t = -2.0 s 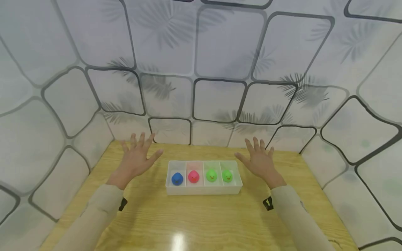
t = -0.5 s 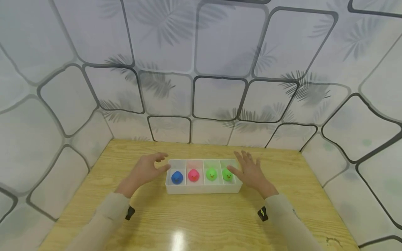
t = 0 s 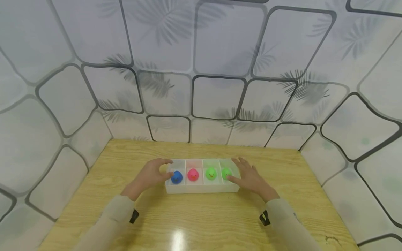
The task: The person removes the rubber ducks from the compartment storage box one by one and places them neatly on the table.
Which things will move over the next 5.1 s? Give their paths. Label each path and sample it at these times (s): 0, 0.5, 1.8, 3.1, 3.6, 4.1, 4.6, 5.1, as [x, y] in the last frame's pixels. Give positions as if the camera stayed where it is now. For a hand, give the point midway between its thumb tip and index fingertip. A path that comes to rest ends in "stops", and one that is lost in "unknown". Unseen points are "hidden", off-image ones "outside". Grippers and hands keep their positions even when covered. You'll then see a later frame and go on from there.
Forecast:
blue rubber duck: [177, 177] [177, 177] [177, 178] [176, 171] [173, 165] [163, 161] [155, 162] [151, 164]
left hand: [173, 168] [175, 172] [177, 178] [177, 172] [173, 167] [165, 161] [156, 160] [153, 163]

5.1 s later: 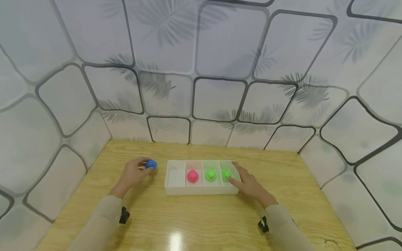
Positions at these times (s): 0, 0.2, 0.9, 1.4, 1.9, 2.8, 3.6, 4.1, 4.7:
left hand: [152, 164] [152, 164] [152, 166] [152, 166] [151, 160] [166, 158] [180, 165] [188, 168] [193, 173]

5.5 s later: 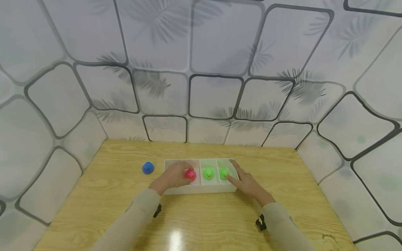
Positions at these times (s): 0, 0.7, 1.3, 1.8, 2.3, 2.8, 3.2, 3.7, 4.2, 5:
pink rubber duck: [190, 176] [190, 176] [191, 175] [191, 175] [188, 167] [182, 160] [171, 157] [156, 155] [145, 155] [137, 161]
left hand: [191, 176] [192, 177] [193, 176] [192, 175] [189, 169] [184, 160] [173, 158] [158, 156] [146, 155] [139, 161]

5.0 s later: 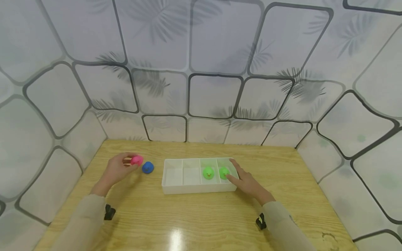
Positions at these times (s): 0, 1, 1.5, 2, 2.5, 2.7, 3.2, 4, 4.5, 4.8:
left hand: [139, 160] [135, 165] [135, 167] [135, 167] [134, 160] [137, 158] [151, 156] [174, 159] [186, 160] [192, 162]

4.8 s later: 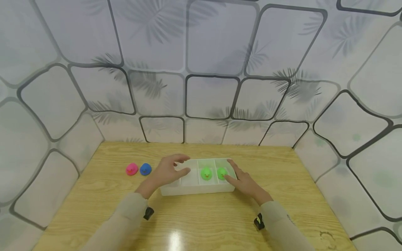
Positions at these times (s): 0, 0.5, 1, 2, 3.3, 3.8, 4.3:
left hand: [190, 163] [198, 166] [204, 170] [208, 173] [209, 175] [209, 175] [209, 172]

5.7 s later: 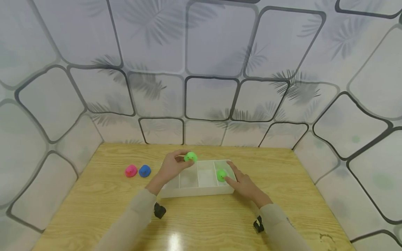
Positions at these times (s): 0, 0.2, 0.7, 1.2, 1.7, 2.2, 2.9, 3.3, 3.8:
green rubber duck: [191, 158] [185, 156] [168, 156] [157, 156] [142, 156] [131, 157] [122, 161] [120, 164] [118, 167]
left hand: [192, 157] [186, 156] [168, 156] [158, 155] [143, 155] [133, 156] [122, 159] [119, 163] [119, 167]

